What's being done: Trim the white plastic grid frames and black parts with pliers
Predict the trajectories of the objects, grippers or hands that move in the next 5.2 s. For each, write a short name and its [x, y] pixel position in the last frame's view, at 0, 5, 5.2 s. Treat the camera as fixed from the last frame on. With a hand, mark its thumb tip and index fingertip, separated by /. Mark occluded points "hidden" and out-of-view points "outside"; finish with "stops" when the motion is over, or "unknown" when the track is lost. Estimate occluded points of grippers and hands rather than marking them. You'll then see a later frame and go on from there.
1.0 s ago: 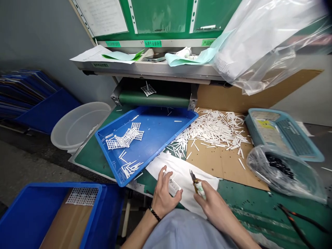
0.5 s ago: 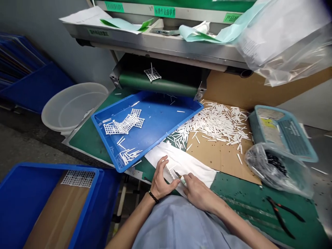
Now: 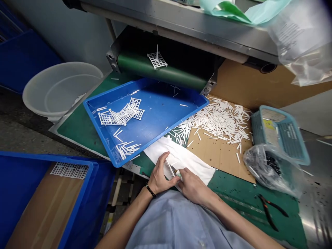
yellow-handled cutting pliers: [177, 173] [192, 169] [194, 170]
white plastic grid frame: [157, 60] [157, 60] [130, 136]
left hand: [176, 177]/[169, 154] [131, 135]/[123, 124] [133, 148]/[130, 128]
right hand: [180, 182]/[178, 179] [189, 176]/[184, 168] [191, 177]/[185, 169]

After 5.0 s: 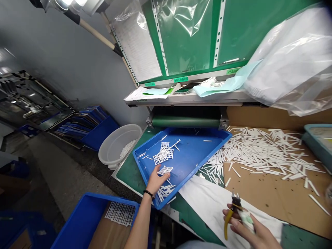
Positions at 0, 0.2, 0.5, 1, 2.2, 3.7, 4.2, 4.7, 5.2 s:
yellow-handled cutting pliers: [236, 210] [239, 211] [243, 212] [234, 207] [216, 210] hidden [218, 216] [233, 219] [247, 215]
white plastic grid frame: [158, 158] [158, 158] [159, 160] [204, 201] [205, 201] [129, 245] hidden hidden hidden
white plastic grid frame: [165, 170] [167, 175] [167, 175] [167, 175] [167, 175] [167, 175] [167, 175] [164, 168] [212, 191]
left hand: [169, 173]/[161, 164] [172, 185]/[167, 167] [163, 171]/[161, 154] [215, 214]/[206, 192] [218, 216]/[198, 183] [124, 248]/[126, 244] [117, 201]/[116, 194] [160, 173]/[164, 166] [218, 211]/[215, 189]
right hand: [233, 217]/[227, 210] [236, 218]/[230, 211] [239, 220]/[232, 212] [235, 216]/[229, 206] [225, 221]/[215, 212] unknown

